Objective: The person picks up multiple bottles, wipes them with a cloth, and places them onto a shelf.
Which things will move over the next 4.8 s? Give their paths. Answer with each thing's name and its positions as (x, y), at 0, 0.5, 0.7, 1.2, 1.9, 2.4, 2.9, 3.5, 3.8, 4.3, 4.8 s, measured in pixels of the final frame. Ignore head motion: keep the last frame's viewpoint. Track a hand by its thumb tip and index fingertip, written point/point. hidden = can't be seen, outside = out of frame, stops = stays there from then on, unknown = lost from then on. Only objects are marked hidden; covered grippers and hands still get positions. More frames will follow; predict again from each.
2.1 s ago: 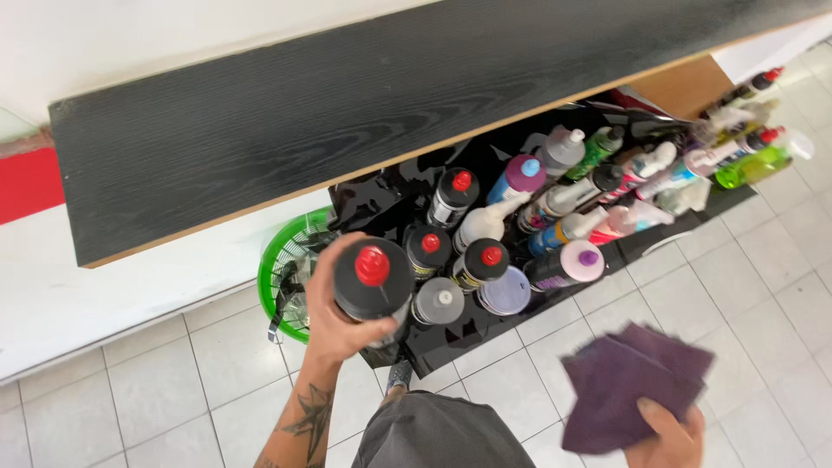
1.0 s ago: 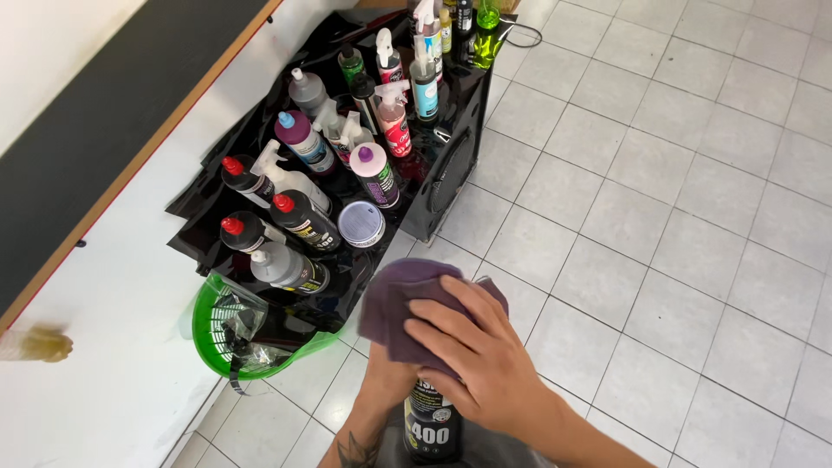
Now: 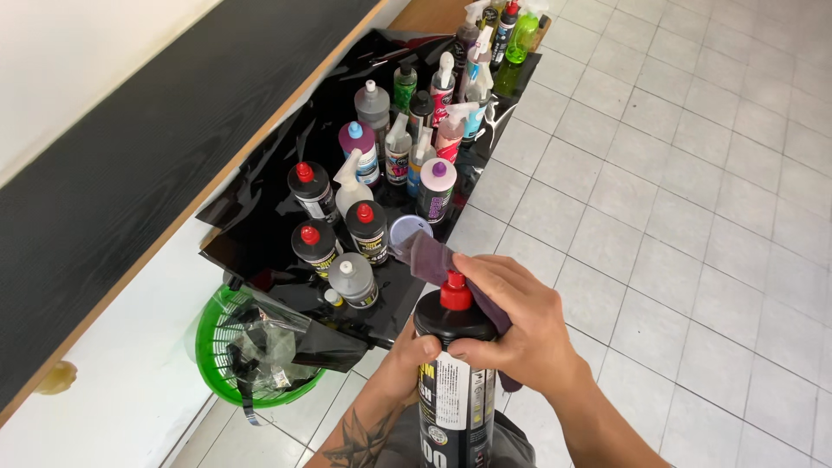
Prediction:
purple cloth: (449, 270) (455, 346) (401, 338) (406, 370) (422, 347) (450, 342) (429, 405) (413, 429) (430, 405) (415, 447) (418, 453)
black polish bottle with red cap: (456, 383) (406, 397) (402, 402) (373, 359) (395, 396) (377, 365) (375, 433) (367, 418) (362, 425) (353, 431) (344, 430)
left hand: (443, 349)/(475, 306) (409, 462)/(437, 336) (439, 450)/(421, 329) (401, 386)/(374, 315) (434, 444)/(404, 346) (417, 413)/(374, 320) outside/(392, 379) outside/(401, 378) outside/(386, 390) outside/(374, 393) (370, 449)/(353, 392)
right hand: (445, 344)/(460, 266) (436, 430)/(481, 313) (386, 393)/(409, 339) (379, 410)/(403, 415) (393, 411)/(413, 368) (449, 372)/(468, 357) (429, 406)/(404, 370) (407, 438)/(396, 425) (448, 410)/(430, 371) (386, 464)/(393, 447) outside/(398, 462)

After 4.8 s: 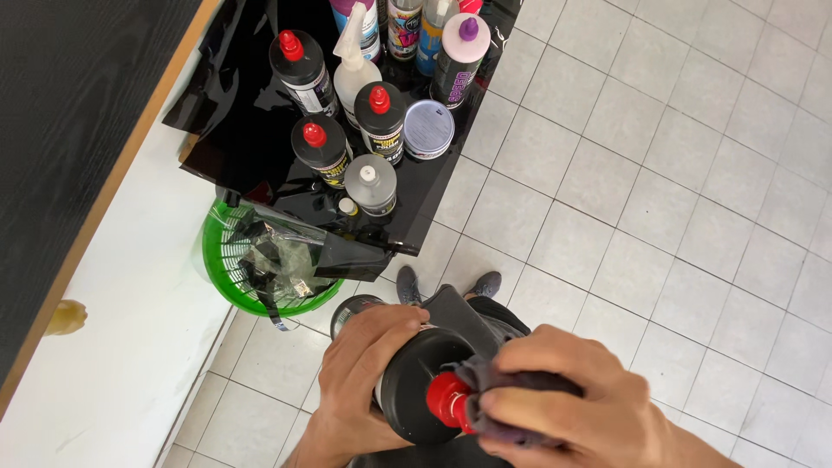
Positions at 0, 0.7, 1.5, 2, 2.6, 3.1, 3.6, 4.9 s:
purple cloth: (510, 396) (517, 407) (514, 396) (516, 400) (522, 336) (492, 405) (522, 387) (542, 377)
black polish bottle with red cap: (413, 374) (411, 381) (410, 385) (406, 381) (389, 341) (421, 390) (431, 401) (436, 402)
left hand: (445, 389)/(417, 332) (444, 404)/(427, 343) (442, 409)/(430, 351) (438, 404)/(420, 344) (449, 369)/(415, 312) (467, 414)/(454, 359) (476, 444)/(469, 366) (486, 467)/(484, 374)
right hand: (479, 435)/(488, 409) (481, 412)/(505, 427) (488, 434)/(494, 442) (493, 441)/(505, 388) (516, 348)/(523, 306) (506, 412)/(489, 420) (533, 400)/(513, 426) (557, 450)/(543, 447)

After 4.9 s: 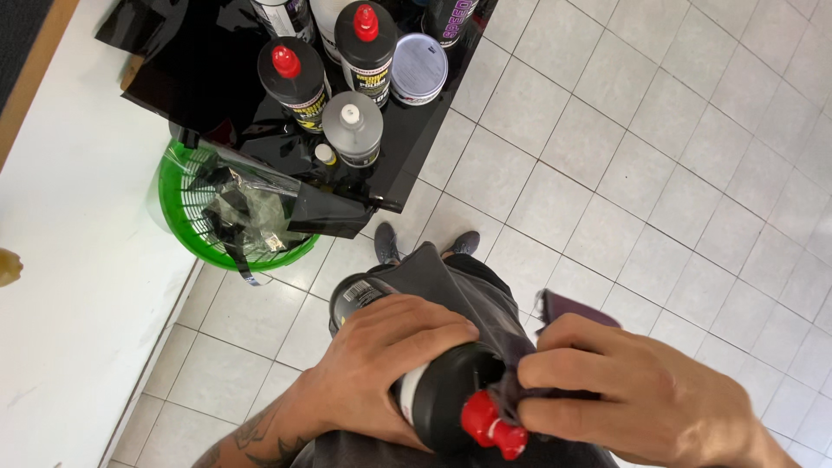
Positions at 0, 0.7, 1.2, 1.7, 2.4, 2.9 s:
purple cloth: (539, 351) (534, 353) (466, 279) (411, 251) (485, 234) (649, 167)
black polish bottle with red cap: (422, 374) (421, 374) (412, 252) (402, 241) (429, 270) (500, 290)
left hand: (475, 441)/(476, 345) (459, 407)/(450, 340) (461, 303)/(398, 212) (452, 242)/(443, 198) (468, 315)/(426, 174) (531, 354)/(496, 159)
right hand: (556, 431)/(534, 421) (563, 399)/(537, 398) (447, 302)/(464, 246) (426, 251)/(406, 236) (494, 287)/(490, 218) (705, 158)/(635, 86)

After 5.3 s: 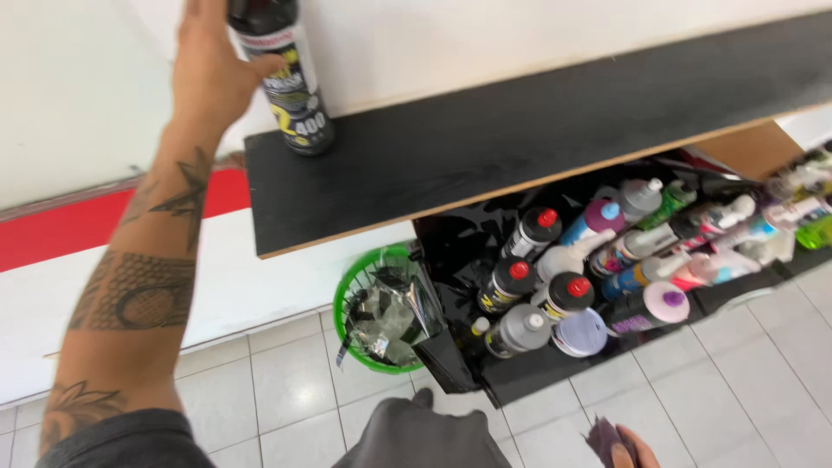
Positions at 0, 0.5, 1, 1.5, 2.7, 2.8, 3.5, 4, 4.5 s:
purple cloth: (606, 439) outside outside (696, 382) (653, 454) (658, 463) (746, 436) (607, 426) (610, 405)
black polish bottle with red cap: (282, 72) (354, 131) stops
black polish bottle with red cap: (507, 283) (507, 283) (483, 258) (526, 351) (579, 447) (583, 452) (578, 448) (564, 441) (556, 428)
left hand: (278, 69)/outside (470, 276)/(476, 244) (489, 281)/(483, 238) (522, 399)/(518, 283) (597, 435)/(607, 407) (599, 451)/(611, 409) outside/(592, 410) outside/(590, 395) outside/(586, 394)
right hand: (604, 432)/(613, 431) outside outside (769, 408)/(743, 334) (673, 428)/(623, 390) (670, 405)/(617, 386) (803, 448)/(772, 410) (632, 442)/(609, 415) (576, 401)/(607, 381)

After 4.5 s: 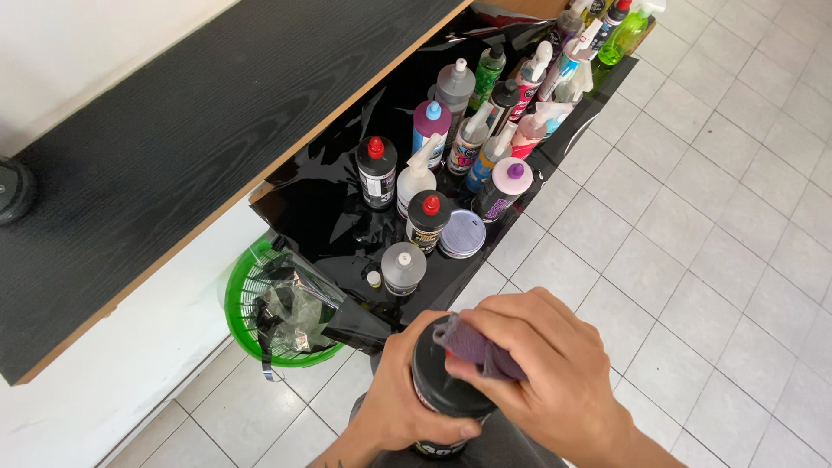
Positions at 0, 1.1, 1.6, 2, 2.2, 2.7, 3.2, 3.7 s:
purple cloth: (478, 348) (519, 314) (546, 338) (532, 325) (529, 319) (510, 323) (516, 310) (627, 378)
black polish bottle with red cap: (449, 387) (493, 361) (488, 364) (477, 356) (474, 359) (466, 355) (480, 365) (513, 382)
left hand: (480, 430)/(470, 334) (525, 390)/(512, 339) (516, 395)/(500, 343) (508, 384)/(496, 335) (502, 384)/(493, 337) (495, 369)/(480, 334) (514, 386)/(504, 342) (551, 444)/(537, 352)
right hand: (449, 361)/(469, 326) (508, 327)/(530, 313) (553, 333)/(542, 330) (508, 323)/(536, 314) (505, 321)/(523, 307) (524, 308)/(521, 320) (506, 306)/(533, 320) (585, 382)/(614, 375)

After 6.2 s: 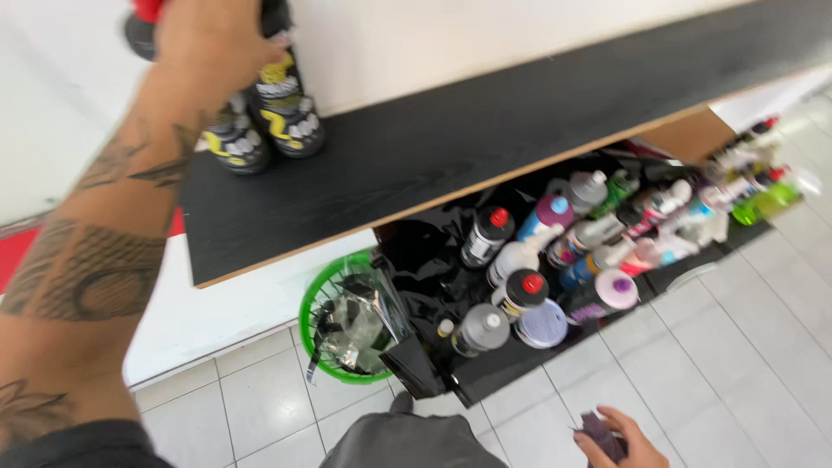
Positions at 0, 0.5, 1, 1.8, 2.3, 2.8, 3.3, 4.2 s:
black polish bottle with red cap: (281, 85) (296, 121) (296, 121) hidden hidden hidden hidden hidden
black polish bottle with red cap: (519, 294) (519, 294) (524, 299) outside outside outside outside outside
left hand: (286, 57)/(252, 18) (474, 274)/(478, 253) (530, 322)/(524, 280) outside/(720, 443) outside outside outside outside

